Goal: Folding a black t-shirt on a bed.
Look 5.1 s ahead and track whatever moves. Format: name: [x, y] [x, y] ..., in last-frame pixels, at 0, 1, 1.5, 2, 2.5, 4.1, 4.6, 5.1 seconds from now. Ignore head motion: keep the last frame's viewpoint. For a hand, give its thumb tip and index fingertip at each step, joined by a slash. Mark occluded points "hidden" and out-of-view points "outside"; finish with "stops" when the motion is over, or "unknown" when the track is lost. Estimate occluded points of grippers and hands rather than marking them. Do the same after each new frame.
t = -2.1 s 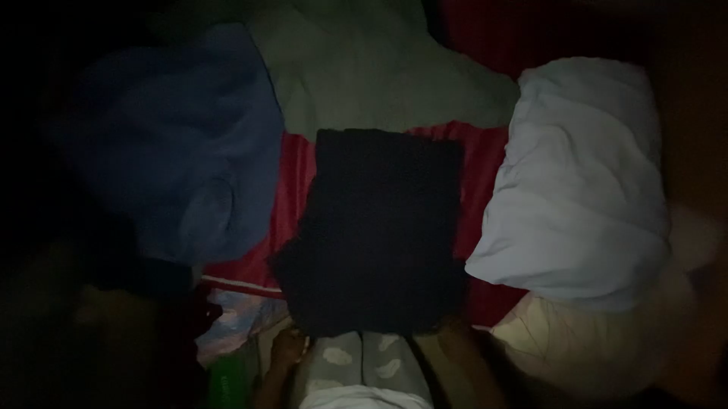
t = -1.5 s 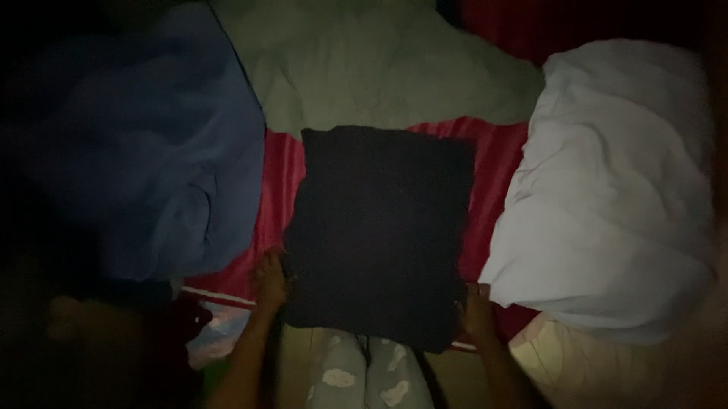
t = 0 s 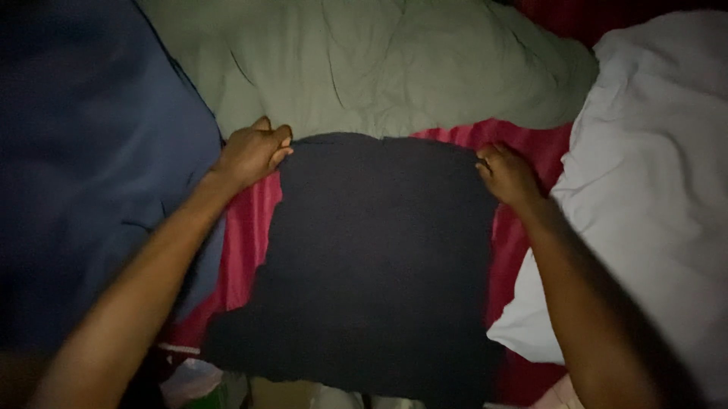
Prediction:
black t-shirt: [375, 267] [372, 265] [375, 228] [369, 270] [371, 253] [454, 181] stops
olive green blanket: [370, 68] [370, 68] [370, 68] [370, 68] [370, 68] [175, 55] outside outside
left hand: [292, 149]/[282, 143] [242, 138]/[239, 136] [248, 76]/[247, 72] [202, 218]/[222, 211] [199, 154]/[212, 150] [272, 135]/[254, 109] outside [256, 170]/[156, 119]
right hand: [479, 164]/[481, 152] [535, 169]/[537, 164] [550, 122]/[549, 116] [552, 240]/[552, 231] [567, 175]/[564, 166] unknown

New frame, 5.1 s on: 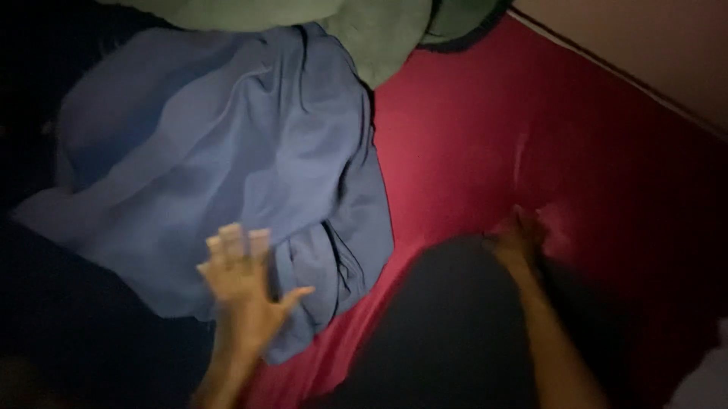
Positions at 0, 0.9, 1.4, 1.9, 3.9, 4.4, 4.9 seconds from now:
black t-shirt: [478, 341] [478, 341] [478, 341] [385, 369] [385, 337] [423, 291] [416, 304]
blue garment: [222, 176] [138, 169] [206, 211] stops
left hand: [311, 286]/[269, 223] [147, 188]/[115, 159] outside outside/[164, 397] [374, 276]/[383, 271] [303, 332]/[284, 339] [305, 354]/[291, 357]
right hand: [487, 243]/[491, 234] [439, 216]/[469, 202] outside outside [563, 379]/[569, 364] outside outside

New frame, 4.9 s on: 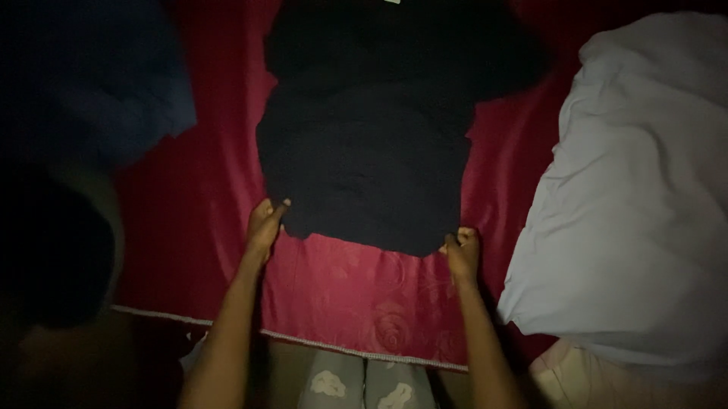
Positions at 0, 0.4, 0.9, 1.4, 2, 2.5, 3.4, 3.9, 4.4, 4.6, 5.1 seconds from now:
black t-shirt: [370, 123] [370, 116] [375, 156] [379, 161] [366, 244] [369, 222] [377, 214] [363, 89] outside [381, 6] [378, 81]
left hand: [290, 204]/[280, 212] [259, 233]/[263, 230] [253, 280]/[252, 282] [253, 287]/[250, 283] [225, 361]/[228, 356] [326, 314]/[333, 306] [388, 317]/[378, 300] [160, 132]/[162, 109] outside [121, 97]/[147, 88] [240, 202]/[244, 204]
right hand: [447, 235]/[452, 228] [452, 244]/[456, 230] [474, 286]/[476, 287] [476, 302]/[477, 310] [490, 380]/[487, 366] [440, 334]/[434, 326] [410, 303]/[405, 294] outside outside [621, 64]/[623, 52] [480, 220]/[474, 217]

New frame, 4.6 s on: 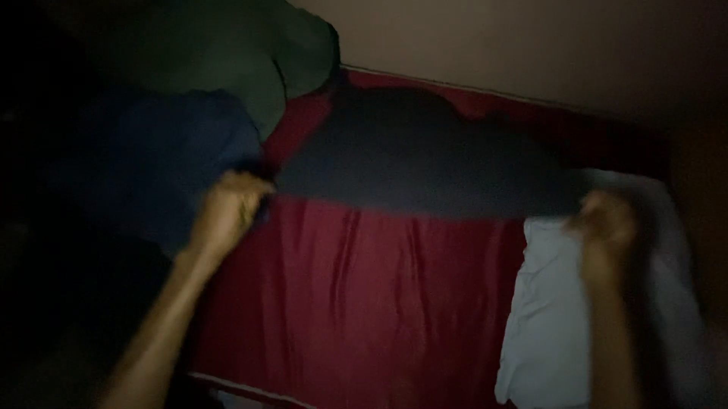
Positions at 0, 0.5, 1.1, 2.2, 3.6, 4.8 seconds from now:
black t-shirt: [421, 159] [412, 200] [405, 228] [398, 214] [401, 198] [416, 190]
left hand: [252, 199]/[268, 195] [286, 281]/[288, 283] [280, 326]/[283, 326] [509, 177]/[501, 154] [539, 181]/[537, 181] [491, 284]/[491, 286]
right hand: [591, 215]/[591, 207] [497, 329]/[491, 326] [478, 386]/[475, 381] [511, 275]/[502, 281] [515, 283]/[503, 274] [519, 259]/[509, 269]

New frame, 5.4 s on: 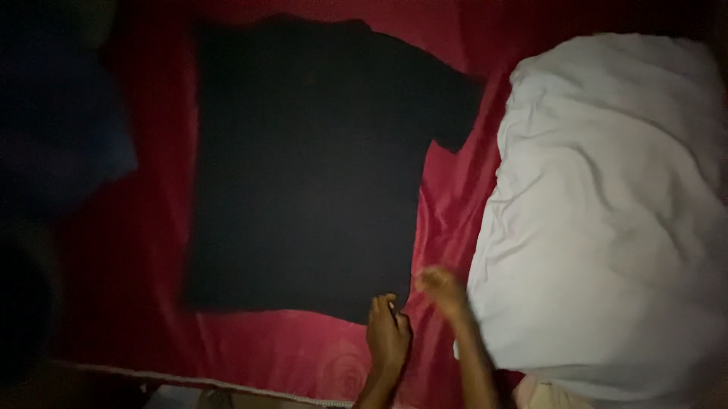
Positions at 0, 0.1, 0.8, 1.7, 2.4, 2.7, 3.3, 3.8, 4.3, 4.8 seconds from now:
black t-shirt: [309, 168] [305, 171] [299, 167] [277, 166] [272, 162] [272, 159] [280, 156] [278, 156] [272, 153] [279, 150]
left hand: [397, 314]/[390, 297] [390, 314]/[388, 302] [376, 323]/[373, 321] [312, 310]/[319, 321] [361, 36]/[351, 28] [353, 28]/[345, 19] [343, 11]/[349, 1] [302, 8]/[304, 1] [303, 196]/[306, 192] [319, 123]/[307, 123]
right hand: [420, 285]/[418, 277] [443, 248]/[442, 240] [450, 98]/[474, 98] [406, 80]/[415, 68] [406, 114]/[435, 82] [406, 110]/[435, 75] [405, 107]/[437, 72] [407, 108]/[438, 73] [406, 117]/[436, 83] [339, 289]/[349, 280]

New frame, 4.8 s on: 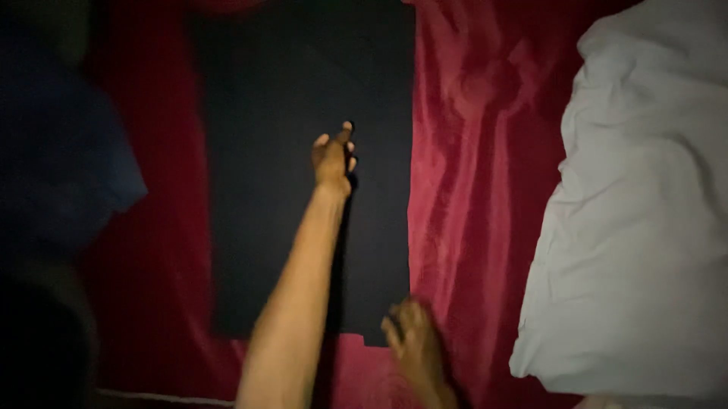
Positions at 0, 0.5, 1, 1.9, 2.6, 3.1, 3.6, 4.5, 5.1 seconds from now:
black t-shirt: [307, 165] [322, 153] [314, 168] [329, 189] [329, 191] [331, 199] [336, 201] stops
left hand: [348, 127]/[333, 127] [333, 92]/[328, 109] [360, 295]/[356, 286] [391, 342]/[387, 343] [383, 289]/[366, 275] [404, 310]/[387, 320] [390, 344]/[400, 356] [317, 339]/[315, 343] [254, 338]/[240, 337]
right hand: [391, 312]/[399, 299] [387, 332]/[389, 323] [411, 336]/[416, 329] [413, 350]/[413, 335] [410, 349]/[409, 338] [404, 355]/[416, 330] [441, 325]/[443, 314] [461, 324]/[460, 318] [466, 324]/[463, 323]

